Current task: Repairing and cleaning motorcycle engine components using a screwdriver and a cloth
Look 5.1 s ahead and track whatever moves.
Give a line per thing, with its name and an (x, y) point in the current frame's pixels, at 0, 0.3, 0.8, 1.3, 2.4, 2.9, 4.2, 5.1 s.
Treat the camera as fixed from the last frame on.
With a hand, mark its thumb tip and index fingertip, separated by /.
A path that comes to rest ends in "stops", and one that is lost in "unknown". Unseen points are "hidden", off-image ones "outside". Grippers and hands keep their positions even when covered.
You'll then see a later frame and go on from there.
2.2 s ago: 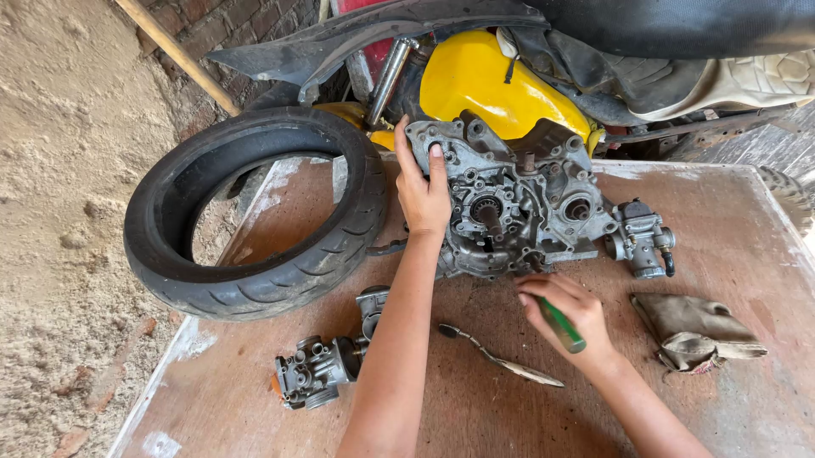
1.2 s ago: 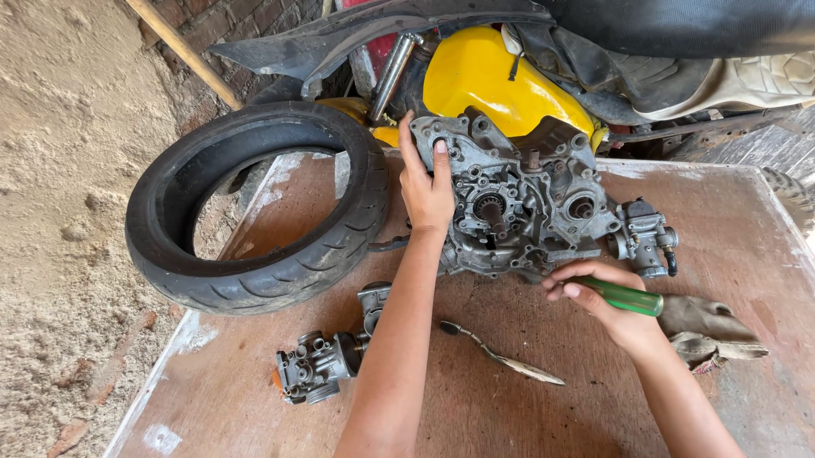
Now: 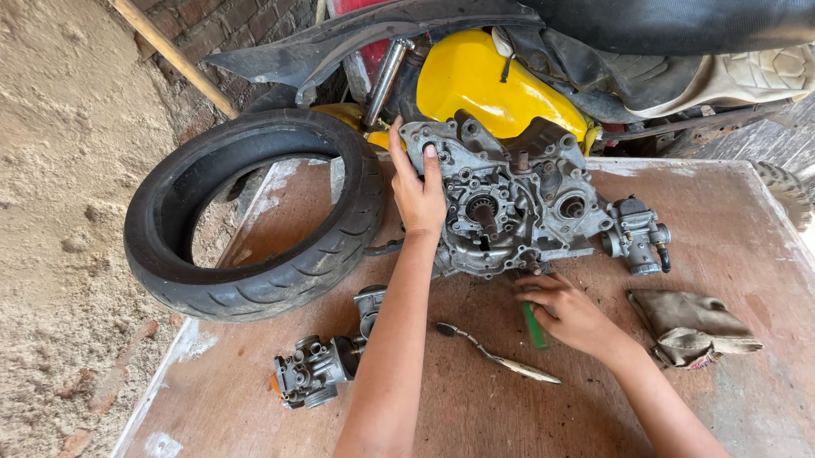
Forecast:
green-handled screwdriver: (528, 313) (485, 317) stops
dirty white toothbrush: (495, 359) (495, 359) (491, 354) (503, 293) (506, 280) (482, 305) (465, 286) (480, 273)
right hand: (537, 308)/(520, 301) (507, 343)/(506, 333) (497, 355)/(491, 344) (523, 305)/(508, 281) (529, 317)/(523, 282) (493, 339)/(499, 301) (475, 323)/(471, 292) (485, 296)/(478, 293)

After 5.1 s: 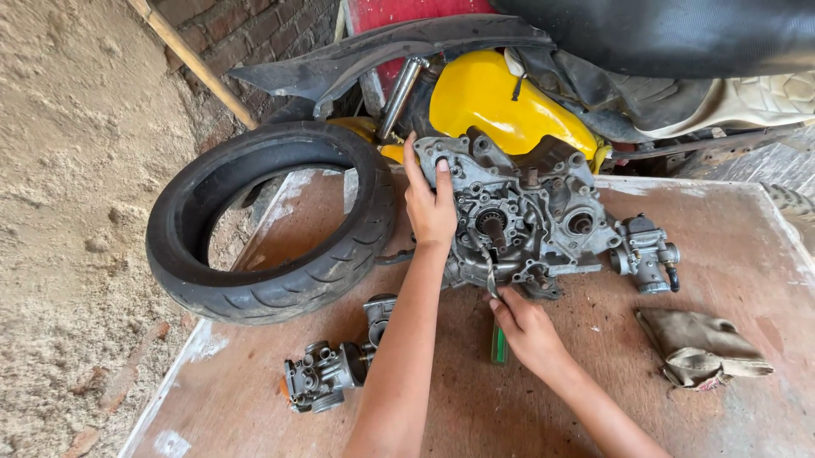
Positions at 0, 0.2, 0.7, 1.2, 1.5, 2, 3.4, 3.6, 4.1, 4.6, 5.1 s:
dirty white toothbrush: (492, 282) (493, 303) (514, 303) (549, 308) (560, 283) (551, 279) (572, 285) (573, 256) (575, 288) (574, 289) (565, 277)
left hand: (440, 165)/(411, 137) (441, 165)/(412, 137) (440, 165)/(411, 136) (440, 164)/(412, 135) (443, 166)/(414, 137) (445, 163)/(415, 129) (444, 163)/(415, 135) (443, 164)/(414, 136) (441, 165)/(414, 136) (442, 164)/(414, 135) (459, 174)/(413, 155)
right hand: (495, 306)/(489, 303) (499, 320)/(509, 312) (525, 321)/(531, 304) (571, 323)/(572, 310) (587, 304)/(584, 259) (583, 297)/(570, 277) (598, 302)/(599, 287) (596, 264)/(608, 270) (621, 305)/(611, 289) (625, 322)/(621, 304) (594, 296)/(597, 277)

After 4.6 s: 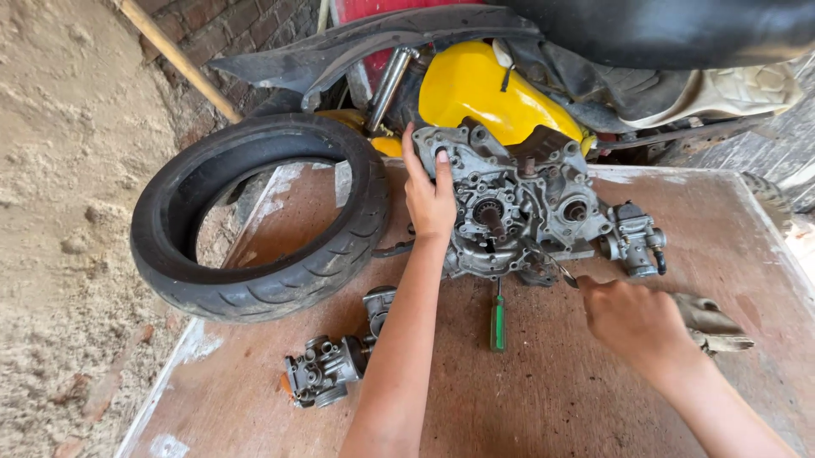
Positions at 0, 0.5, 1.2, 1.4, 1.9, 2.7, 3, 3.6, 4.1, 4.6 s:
dirty white toothbrush: (569, 277) (561, 266) (569, 237) (544, 224) (540, 244) (533, 227) (532, 219) (529, 219) stops
left hand: (438, 157)/(409, 128) (457, 167)/(408, 149) (468, 197)/(417, 171) (468, 198)/(418, 170) (469, 200)/(419, 173) (472, 200)/(423, 172) stops
right hand: (619, 307)/(615, 290) (590, 283)/(591, 264) (600, 265)/(590, 242) (578, 255)/(556, 223) (576, 280)/(550, 243) (572, 255)/(544, 224) (575, 250)/(544, 217) (568, 253)/(541, 222) (559, 247)/(538, 211) (560, 255)/(538, 209)

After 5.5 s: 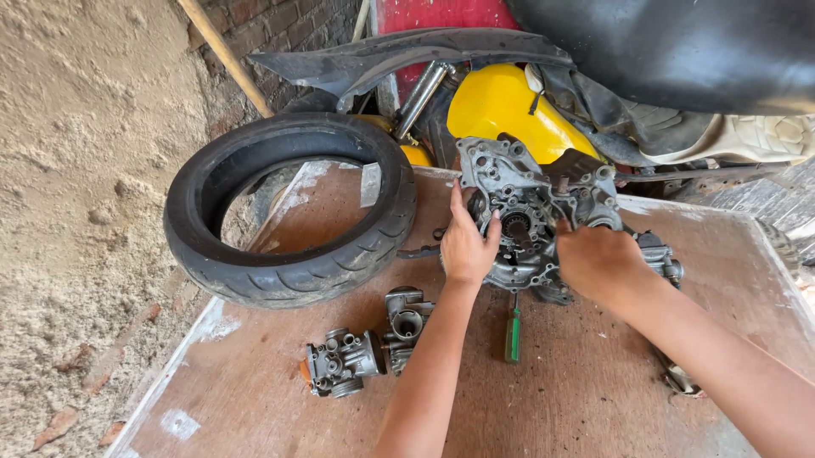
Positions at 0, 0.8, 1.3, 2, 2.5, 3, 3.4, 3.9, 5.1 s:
dirty white toothbrush: (556, 229) (563, 242) (532, 245) (499, 252) (488, 254) (503, 209) (476, 198) (475, 229) (461, 240)
grey metal engine crankcase: (539, 221) (547, 220) (551, 217) (559, 223) (550, 221) (557, 222) stops
left hand: (494, 219)/(453, 187) (501, 222)/(460, 186) (528, 233)/(544, 232) (506, 268)/(496, 257) (479, 265)/(478, 252) (500, 219)/(494, 217) (475, 203)/(457, 208) (475, 232)/(461, 242) (459, 248)/(445, 250)
right hand: (576, 247)/(566, 232) (586, 258)/(568, 236) (545, 285)/(544, 248) (561, 175)/(555, 164) (558, 180)/(554, 164) (564, 179)/(559, 165) (563, 179)/(563, 170) stops

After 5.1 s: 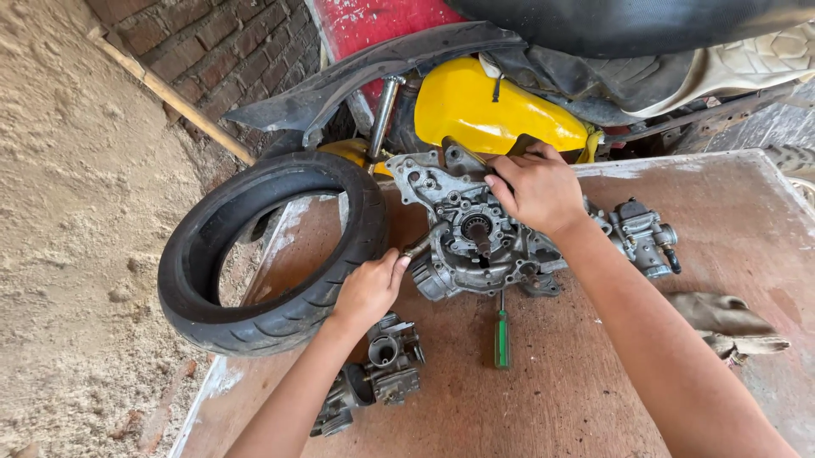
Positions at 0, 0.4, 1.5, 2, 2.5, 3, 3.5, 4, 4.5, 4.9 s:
dirty white toothbrush: (409, 254) (395, 231) (406, 278) (407, 259) (409, 260) (428, 278) (436, 283) (452, 305) (462, 314) (484, 337)
left hand: (404, 265)/(397, 267) (389, 242)/(382, 246) (399, 284)/(388, 285) (399, 267)/(386, 275) (406, 266)/(391, 274) (415, 298)/(406, 307) (418, 287)/(416, 290) (436, 320)/(432, 323) (440, 326)/(431, 330) (460, 347)/(469, 319)

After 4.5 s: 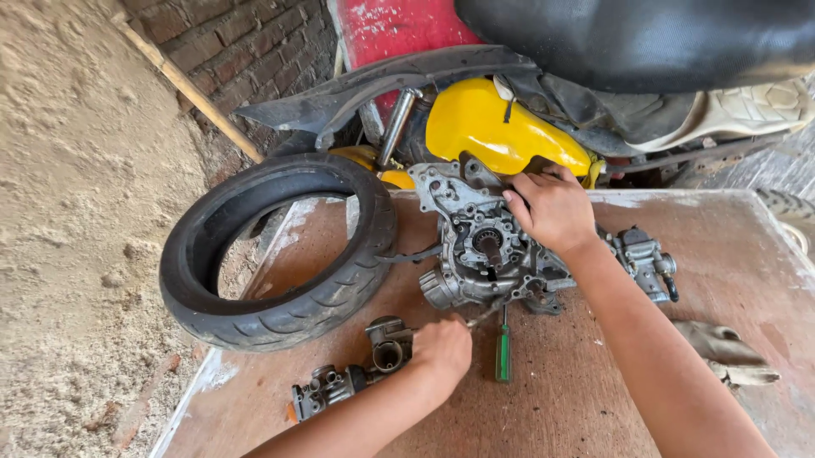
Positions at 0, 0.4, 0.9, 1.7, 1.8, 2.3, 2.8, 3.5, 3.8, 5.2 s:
dirty white toothbrush: (472, 323) (493, 347) (482, 352) stops
grey metal engine crankcase: (509, 235) (512, 241) (517, 251) (505, 232) stops
left hand: (451, 333)/(442, 337) (470, 356)/(480, 328) (427, 274)/(426, 263) (406, 260)/(407, 252) (406, 258)/(406, 251) (402, 252)/(398, 245) (404, 245)/(399, 239) (410, 245)/(408, 238) (409, 244)/(409, 236) (424, 257)/(425, 255)
right hand: (510, 191)/(517, 183) (512, 196)/(518, 186) (524, 206)/(527, 182) (468, 243)/(464, 221) (470, 244)/(467, 222) (471, 248)/(468, 223) (474, 251)/(475, 230) (487, 236)/(486, 217) (486, 239)/(485, 221) (488, 228)/(480, 216)

